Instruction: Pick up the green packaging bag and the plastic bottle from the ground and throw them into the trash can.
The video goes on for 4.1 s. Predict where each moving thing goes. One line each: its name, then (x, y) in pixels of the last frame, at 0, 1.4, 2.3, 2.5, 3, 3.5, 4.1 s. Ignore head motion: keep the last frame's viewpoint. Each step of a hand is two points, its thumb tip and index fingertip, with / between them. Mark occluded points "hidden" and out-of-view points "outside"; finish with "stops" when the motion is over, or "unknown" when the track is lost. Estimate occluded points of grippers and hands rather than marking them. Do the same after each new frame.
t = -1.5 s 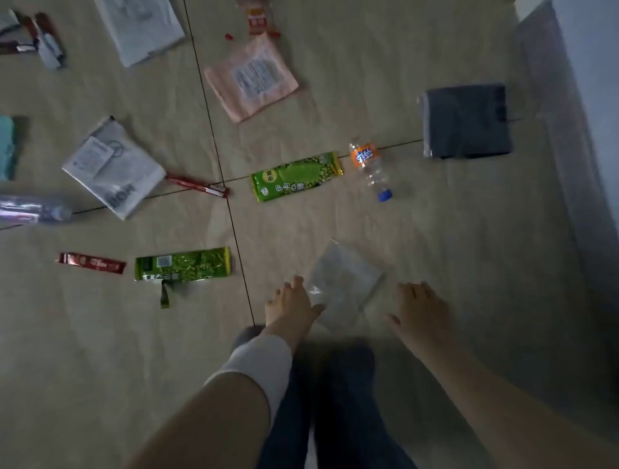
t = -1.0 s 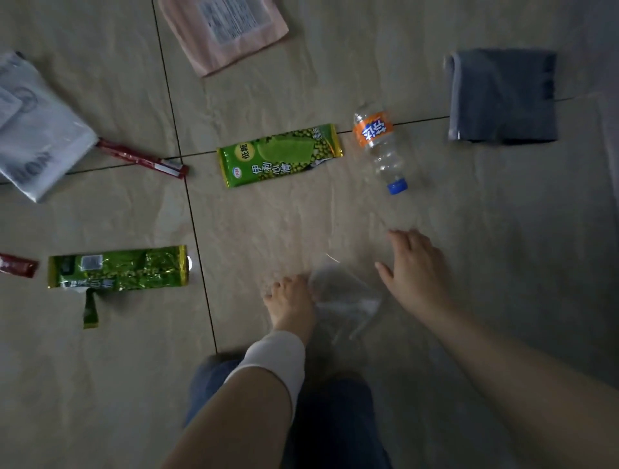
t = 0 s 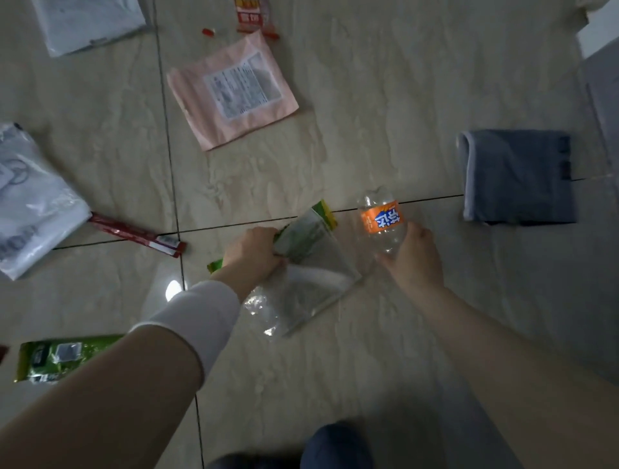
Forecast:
clear plastic bag: (308, 280) outside (17, 308) (12, 309) outside hidden hidden
green ice cream wrapper: (288, 240) outside outside outside outside hidden hidden
small orange-label Fanta bottle: (384, 224) (93, 370) (130, 270) (130, 274) outside hidden hidden
torn green wrapper: (68, 356) (76, 333) (114, 235) (114, 237) outside hidden hidden
left hand: (283, 255)/(276, 243) outside outside outside outside unknown
right hand: (375, 254)/(404, 227) (103, 399)/(120, 344) (141, 294)/(145, 241) (142, 299)/(150, 245) outside/(4, 216) unknown

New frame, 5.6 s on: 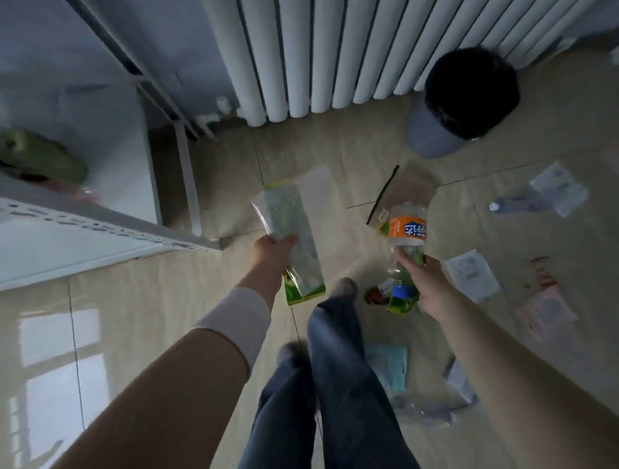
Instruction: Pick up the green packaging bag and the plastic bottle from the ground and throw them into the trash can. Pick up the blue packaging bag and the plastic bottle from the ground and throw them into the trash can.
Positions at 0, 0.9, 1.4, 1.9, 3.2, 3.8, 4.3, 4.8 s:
clear plastic bag: (314, 220) (476, 72) hidden hidden hidden hidden hidden hidden
green ice cream wrapper: (293, 243) (458, 78) hidden hidden hidden hidden hidden hidden
small orange-label Fanta bottle: (407, 246) (512, 102) hidden hidden hidden hidden hidden hidden
torn green wrapper: (404, 288) (501, 131) hidden hidden hidden hidden hidden hidden
teal blue packaging bag: (389, 367) (389, 367) (389, 367) (389, 367) (389, 367) (384, 373) (473, 407) (471, 383)
clear Ganten water bottle: (424, 413) (424, 413) (424, 413) (424, 413) (424, 413) (418, 412) outside (501, 443)
frosted gray lettered bag: (460, 379) (460, 379) (460, 379) (460, 379) (460, 379) (460, 379) (460, 379) (480, 391)
left hand: (297, 236)/(290, 236) (469, 68)/(457, 72) (471, 68)/(455, 71) (493, 111)/(501, 109) (409, 395)/(414, 369) (383, 361)/(385, 353) (471, 397)/(467, 391) (474, 372)/(485, 360)
right hand: (392, 246)/(404, 254) (506, 93)/(509, 117) (486, 87)/(499, 99) (511, 162)/(524, 156) (425, 460)/outside (415, 398)/(416, 420) (487, 453)/outside (500, 432)/(500, 437)

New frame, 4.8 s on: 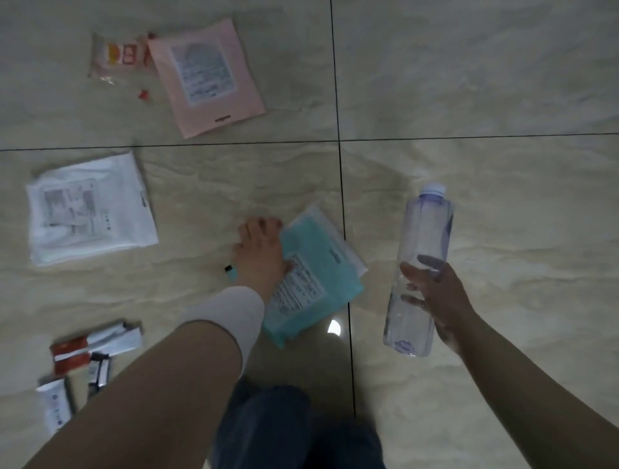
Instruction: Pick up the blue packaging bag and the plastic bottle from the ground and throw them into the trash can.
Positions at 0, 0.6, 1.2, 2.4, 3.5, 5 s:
teal blue packaging bag: (305, 280) (205, 393) outside (75, 464) outside hidden
clear Ganten water bottle: (420, 271) (336, 314) (95, 367) (95, 378) outside hidden
frosted gray lettered bag: (339, 247) (187, 306) hidden outside outside hidden
torn red and white sachet: (96, 346) (96, 346) (96, 346) (91, 340) outside hidden
left hand: (290, 261)/(275, 227) (165, 388)/(158, 374) outside outside outside unknown
right hand: (398, 264)/(412, 256) (304, 317)/(329, 292) (86, 406)/(106, 341) (115, 397)/(107, 355) outside unknown

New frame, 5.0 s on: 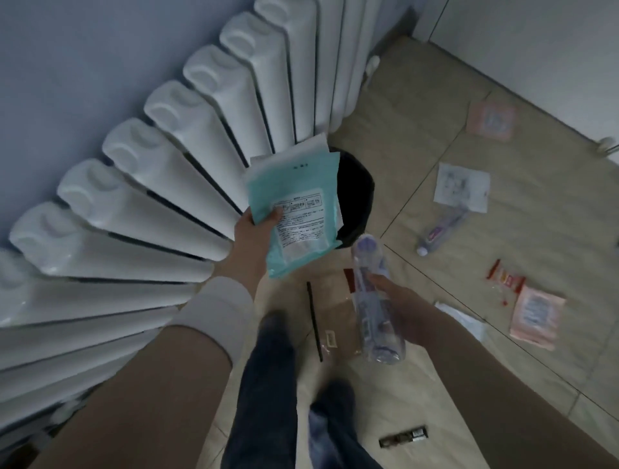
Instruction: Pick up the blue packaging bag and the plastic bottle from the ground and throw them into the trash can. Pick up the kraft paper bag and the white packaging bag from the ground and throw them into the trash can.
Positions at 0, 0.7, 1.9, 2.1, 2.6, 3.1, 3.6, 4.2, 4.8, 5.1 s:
teal blue packaging bag: (297, 213) (314, 200) stops
clear Ganten water bottle: (375, 300) (318, 213) hidden hidden hidden hidden hidden hidden hidden hidden
dark brown stick wrapper: (403, 437) (403, 437) (403, 437) (403, 437) (401, 433) (431, 426) (497, 391) (466, 335) (489, 336) (568, 346)
kraft paper zip bag: (336, 316) (336, 316) (336, 316) (336, 316) (342, 310) (377, 353) (433, 310) (423, 282) (431, 293) (483, 290)
white packaging bag: (462, 320) (462, 320) (462, 320) (462, 320) (462, 320) (462, 320) (462, 320) (453, 333) (476, 337) (550, 348)
left hand: (280, 211)/(276, 206) (300, 177)/(288, 166) (353, 363)/(351, 343) (342, 352)/(325, 323) (333, 310)/(311, 304) (371, 345)/(369, 337) (424, 308)/(428, 305) (412, 282)/(416, 272) (421, 287)/(420, 279) (472, 278)/(471, 272)
right hand: (364, 274)/(358, 294) (316, 195)/(324, 216) (408, 433)/(426, 411) (389, 429)/(417, 429) (404, 422)/(404, 438) (429, 409)/(427, 416) (494, 375)/(492, 383) (461, 335)/(465, 342) (488, 338)/(493, 346) (561, 348)/(566, 355)

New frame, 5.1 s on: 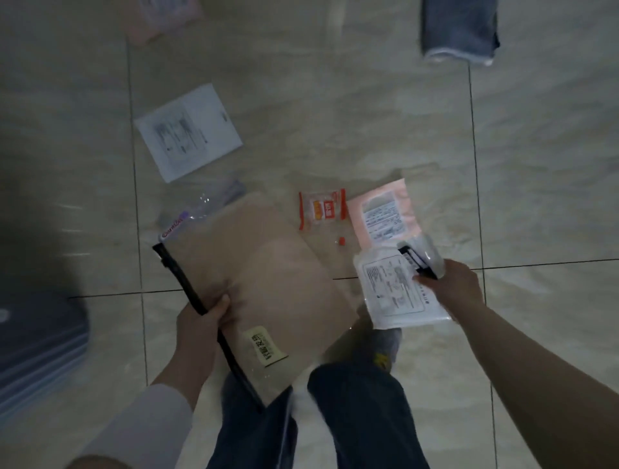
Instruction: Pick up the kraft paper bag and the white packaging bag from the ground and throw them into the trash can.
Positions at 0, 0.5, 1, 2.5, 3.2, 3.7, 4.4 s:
dark brown stick wrapper: (419, 263) (399, 193) (414, 207) (221, 157) (168, 215) (153, 166) outside
kraft paper zip bag: (259, 295) (309, 214) (338, 217) (102, 269) (145, 267) (126, 255) outside
white packaging bag: (400, 285) (391, 230) (397, 244) (271, 227) (226, 237) (220, 196) (21, 135)
pink packaging bag: (385, 216) (385, 216) (422, 223) (264, 196) (214, 218) (231, 155) (114, 78)
clear Ganten water bottle: (201, 211) (201, 211) (201, 211) (201, 211) (196, 213) (192, 148) outside
left hand: (227, 296)/(226, 283) (285, 209)/(288, 200) (317, 207)/(294, 204) (83, 276)/(68, 284) (123, 274)/(113, 276) (92, 265)/(88, 267) outside
right hand: (409, 277)/(424, 275) (395, 217)/(409, 211) (408, 229)/(418, 234) (282, 187)/(285, 190) (219, 219)/(210, 207) (229, 178)/(243, 166) (89, 107)/(115, 102)

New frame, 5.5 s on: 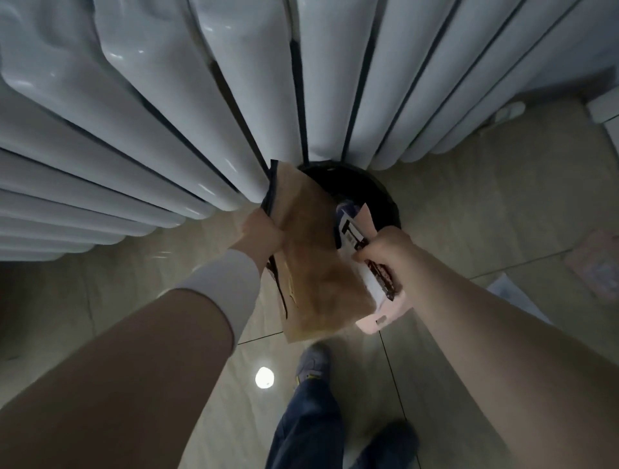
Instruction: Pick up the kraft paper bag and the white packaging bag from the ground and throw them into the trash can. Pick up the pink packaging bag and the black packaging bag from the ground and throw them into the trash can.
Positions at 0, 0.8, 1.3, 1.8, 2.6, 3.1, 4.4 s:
kraft paper zip bag: (314, 256) (321, 241) (321, 241) (321, 241) hidden hidden hidden
white packaging bag: (360, 271) (353, 285) (353, 285) hidden hidden hidden hidden
pink packaging bag: (382, 290) (368, 258) (368, 258) (368, 258) hidden hidden hidden
white packaging bag: (517, 298) (517, 298) (517, 298) (517, 298) (510, 320) (583, 321) outside
pink packaging bag: (596, 265) (596, 265) (596, 265) (596, 265) (596, 265) (596, 265) outside
left hand: (281, 233)/(270, 227) (318, 232)/(307, 195) (553, 315)/(536, 275) outside (511, 309)/(530, 293) (592, 314)/(587, 306) outside
right hand: (349, 255)/(369, 249) (383, 230)/(400, 194) outside outside (572, 347)/(586, 336) outside outside

